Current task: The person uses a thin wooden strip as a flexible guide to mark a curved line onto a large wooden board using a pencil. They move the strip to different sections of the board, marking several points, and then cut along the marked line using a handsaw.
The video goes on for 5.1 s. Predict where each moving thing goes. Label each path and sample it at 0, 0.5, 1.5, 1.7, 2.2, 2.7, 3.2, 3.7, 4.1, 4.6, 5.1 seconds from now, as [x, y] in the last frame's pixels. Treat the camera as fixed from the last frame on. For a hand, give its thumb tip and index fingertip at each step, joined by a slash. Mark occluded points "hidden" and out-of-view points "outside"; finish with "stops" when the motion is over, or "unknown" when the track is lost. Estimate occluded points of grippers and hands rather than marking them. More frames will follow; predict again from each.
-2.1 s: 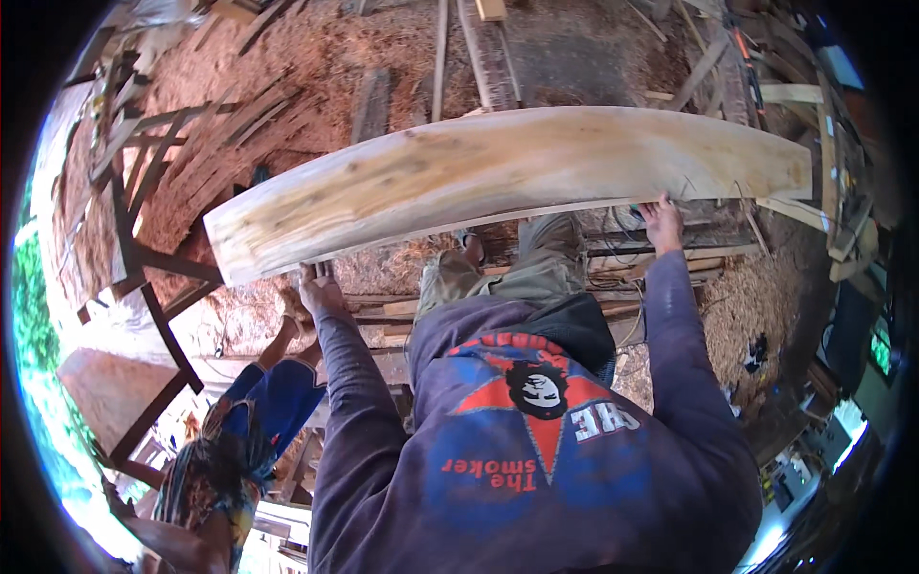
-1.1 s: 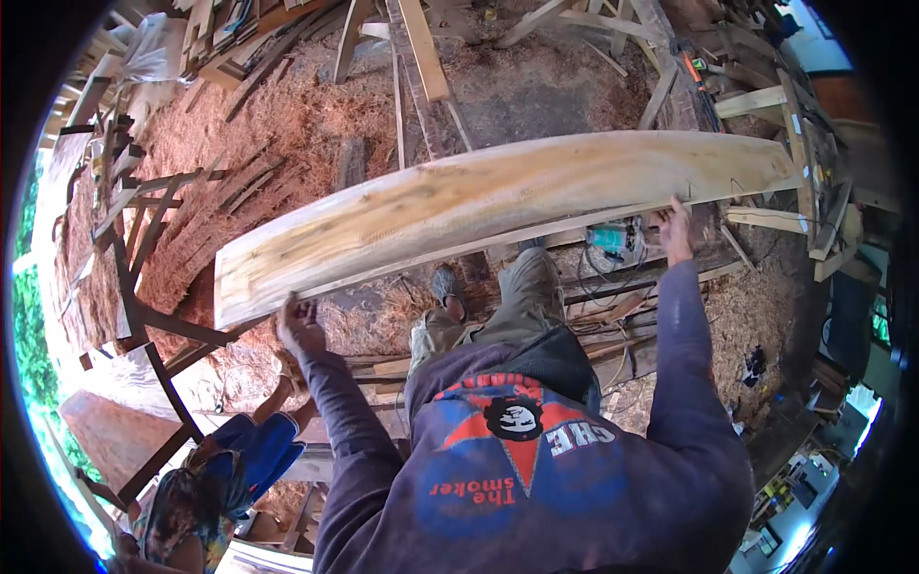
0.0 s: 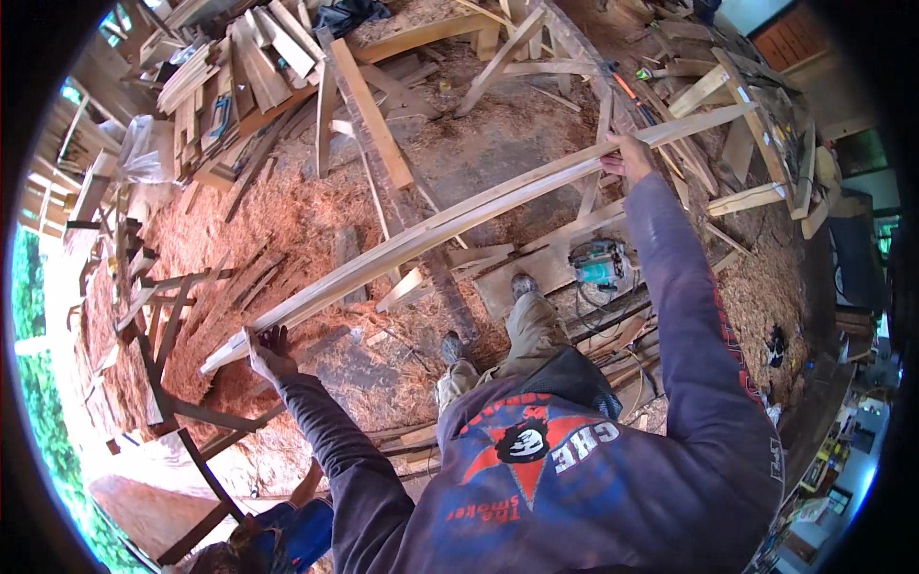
large pale wooden board: [462, 214] [408, 242] [449, 214] [455, 210] [449, 217] [436, 204] [454, 192] [473, 201] [466, 220] [413, 239] [405, 250]
left hand: [246, 330]/[255, 326] [262, 338]/[260, 340] [245, 327]/[239, 312] [240, 331]/[233, 315] [241, 333]/[234, 319] [305, 279]/[275, 253] [301, 265]/[278, 249] [290, 301]/[278, 287] [288, 323]/[280, 305] [316, 304]/[294, 293] [248, 344]/[237, 332]
right hand: [604, 130]/[607, 140] [611, 130]/[608, 134] [608, 135]/[620, 124] [600, 140]/[594, 130] [605, 137]/[600, 129] [585, 120]/[579, 112] [574, 116]/[569, 109] [619, 143]/[617, 117] [632, 176]/[627, 139] [611, 145]/[600, 129] [606, 148]/[595, 128]

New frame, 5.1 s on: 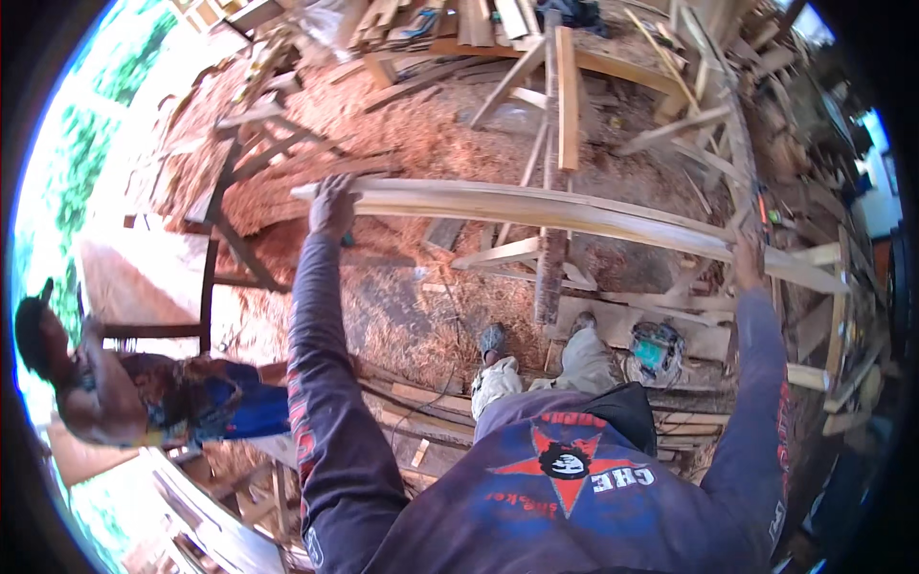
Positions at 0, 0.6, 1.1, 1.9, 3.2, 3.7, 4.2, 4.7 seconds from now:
large pale wooden board: [553, 212] [580, 220] [601, 248] [582, 243] [621, 227] [589, 264] [580, 267] [603, 271]
left hand: [357, 195]/[354, 179] [343, 205]/[345, 189] [338, 255]/[349, 236] [374, 244]/[359, 227] [377, 175]/[381, 183] [392, 269]/[394, 265] [414, 276]/[417, 282] [440, 285]/[446, 282]
right hand: [733, 245]/[734, 225] [743, 258]/[743, 241] [725, 297]/[727, 287] [733, 289]/[731, 274] [758, 285]/[747, 289] [719, 305]/[710, 311] [698, 315]/[688, 327] [674, 310]/[670, 312]

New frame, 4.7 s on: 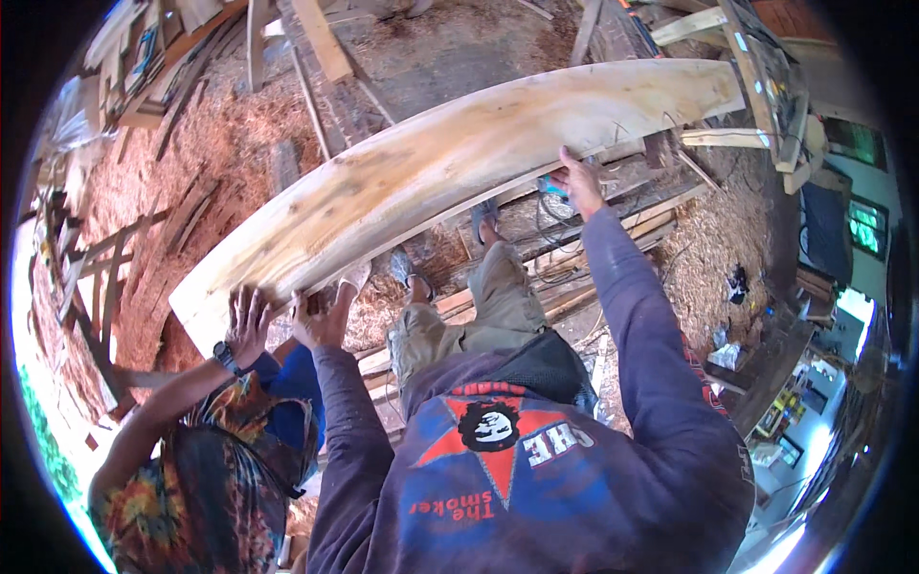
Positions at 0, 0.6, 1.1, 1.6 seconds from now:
large pale wooden board: [452, 158] [443, 156] [543, 111] [589, 89]
left hand: [305, 292]/[308, 284] [397, 266]/[369, 252] [438, 231]/[406, 201] [606, 158]/[593, 129]
right hand: [562, 148]/[559, 150] [557, 154]/[558, 168] [623, 251]/[624, 254] [630, 344]/[625, 344]

